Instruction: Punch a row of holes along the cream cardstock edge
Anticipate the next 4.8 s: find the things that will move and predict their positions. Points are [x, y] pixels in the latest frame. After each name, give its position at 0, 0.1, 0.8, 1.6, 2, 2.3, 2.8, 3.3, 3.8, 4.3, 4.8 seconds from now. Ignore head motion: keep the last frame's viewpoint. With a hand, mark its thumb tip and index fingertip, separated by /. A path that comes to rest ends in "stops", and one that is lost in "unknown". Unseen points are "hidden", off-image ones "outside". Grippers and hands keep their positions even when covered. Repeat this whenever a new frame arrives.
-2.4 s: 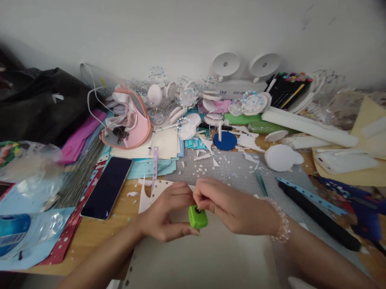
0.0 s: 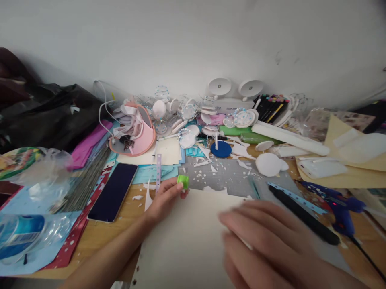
small green craft punch: [183, 182] [191, 186] [203, 179] [197, 188] [195, 194] [195, 192] [196, 194] [195, 193] [194, 195] [195, 197] [195, 198]
left hand: [183, 185]/[185, 194] [191, 195]/[191, 201] [183, 191]/[186, 192] [184, 189]/[185, 194] [185, 189]/[185, 194] [185, 188]/[186, 194] [185, 189]/[185, 193] [186, 188]/[186, 192] [189, 194]/[187, 195] [199, 211]/[188, 196] [194, 207]/[188, 199]
right hand: [218, 233]/[207, 224] [191, 212]/[184, 192] [204, 187]/[201, 173] [197, 199]/[193, 182] [194, 204]/[191, 186] [194, 204]/[190, 184] [193, 206]/[191, 192] [192, 206]/[189, 189] [191, 203]/[192, 195] [195, 206]/[193, 196] [197, 205]/[195, 199]

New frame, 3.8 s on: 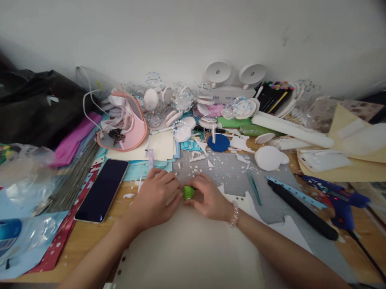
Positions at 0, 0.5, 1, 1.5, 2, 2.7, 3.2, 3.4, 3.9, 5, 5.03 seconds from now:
small green craft punch: [188, 193] [189, 194] [189, 196] [188, 194] [188, 192] [195, 182] [207, 167] [205, 168] [207, 168] [194, 191] [195, 191]
cream cardstock sheet with punched holes: [189, 249] [194, 257] [197, 255] [196, 255] [196, 254] [195, 250] [194, 248] [196, 249] [197, 251] stops
left hand: [181, 193]/[180, 193] [194, 210]/[182, 194] [188, 206]/[181, 197] [191, 204]/[182, 194] [191, 205]/[181, 193] [173, 193]/[173, 195] [177, 192]/[171, 192] [185, 193]/[183, 190] [181, 187]/[180, 193] stops
right hand: [184, 202]/[185, 193] [189, 204]/[187, 194] [191, 203]/[188, 197] [188, 202]/[186, 193] [186, 202]/[184, 191] [192, 191]/[191, 180] [212, 165]/[202, 173] [209, 166]/[200, 172] [203, 175]/[201, 168] [192, 206]/[188, 189] [192, 206]/[188, 190]

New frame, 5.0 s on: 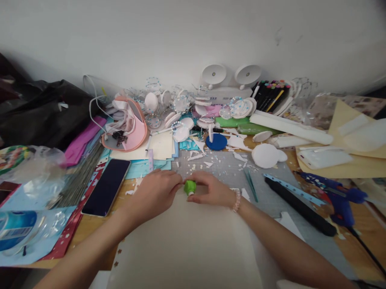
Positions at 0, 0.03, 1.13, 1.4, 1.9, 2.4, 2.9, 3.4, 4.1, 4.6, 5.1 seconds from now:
small green craft punch: [190, 187] [190, 187] [189, 190] [188, 190] [188, 189] [192, 183] [201, 164] [200, 165] [200, 167] [191, 184] [189, 183]
left hand: [179, 184]/[178, 190] [179, 184]/[178, 190] [191, 198]/[182, 193] [185, 199]/[181, 193] [187, 199]/[180, 192] [177, 189]/[172, 194] [176, 192]/[172, 195] [178, 191]/[173, 196] [184, 193]/[180, 192] [194, 192]/[194, 175] [189, 189]/[190, 177]
right hand: [187, 201]/[184, 186] [188, 201]/[184, 186] [190, 198]/[191, 192] [190, 198]/[190, 193] [185, 198]/[186, 190] [188, 193]/[189, 183] [205, 163]/[194, 166] [199, 168]/[194, 162] [194, 174]/[194, 158] [195, 186]/[195, 166] [191, 190]/[184, 182]

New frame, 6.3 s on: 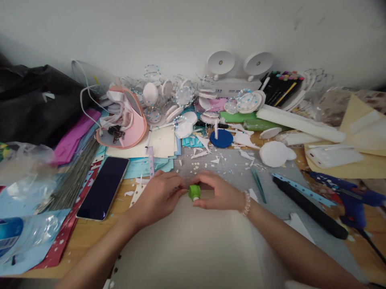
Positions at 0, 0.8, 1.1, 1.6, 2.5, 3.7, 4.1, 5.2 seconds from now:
small green craft punch: [194, 192] [195, 189] [195, 189] [194, 189] [192, 191] [192, 189] [192, 189] [221, 157]
left hand: [184, 189]/[184, 193] [184, 186]/[185, 189] [185, 185]/[185, 189] [184, 185]/[185, 189] [197, 210]/[191, 186] [197, 205]/[186, 192] [196, 208]/[187, 188] [189, 190]/[185, 192]
right hand: [194, 203]/[191, 188] [193, 203]/[191, 185] [193, 204]/[191, 186] [190, 200]/[192, 188] [189, 200]/[191, 190] [189, 200]/[190, 189] [190, 201]/[189, 186] [228, 151]/[206, 157]

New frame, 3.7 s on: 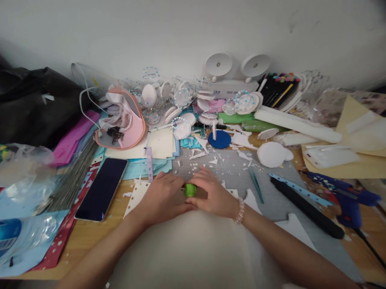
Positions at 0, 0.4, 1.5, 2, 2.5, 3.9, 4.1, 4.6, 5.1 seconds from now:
small green craft punch: [190, 190] [190, 190] [218, 158] [209, 164] [204, 174] [185, 169] [179, 165] [184, 169] [189, 176]
left hand: [195, 206]/[184, 192] [194, 209]/[186, 189] [187, 191]/[183, 193] [187, 190]/[183, 193] [190, 197]/[193, 173] [181, 179]/[180, 172] [175, 170]/[173, 166] [179, 173]/[177, 169] [187, 180]/[181, 179]
right hand: [187, 200]/[188, 190] [188, 201]/[187, 187] [226, 152]/[204, 158] [210, 164]/[203, 161] [208, 162]/[192, 187] [202, 177]/[193, 165] [204, 177]/[198, 166] [197, 182]/[190, 172] [197, 180]/[196, 181]

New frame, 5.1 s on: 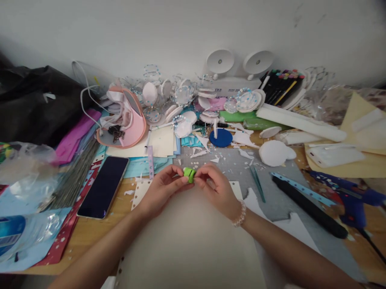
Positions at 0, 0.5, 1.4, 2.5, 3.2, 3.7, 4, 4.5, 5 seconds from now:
small green craft punch: [189, 174] [189, 174] [192, 175] [194, 178] [195, 183] [196, 187] stops
left hand: [188, 178]/[182, 177] [186, 177]/[182, 175] [186, 179]/[186, 174] [182, 185]/[180, 186] [182, 186]/[181, 186] [183, 187]/[184, 188] [181, 187]/[185, 186] [180, 187]/[183, 188] [178, 188]/[184, 189]
right hand: [198, 179]/[197, 180] [201, 178]/[200, 176] [205, 172]/[198, 166] [195, 189]/[193, 171] [195, 194]/[190, 177] [194, 200]/[189, 183] [194, 200]/[189, 181] [195, 200]/[188, 181] [191, 199]/[190, 186]

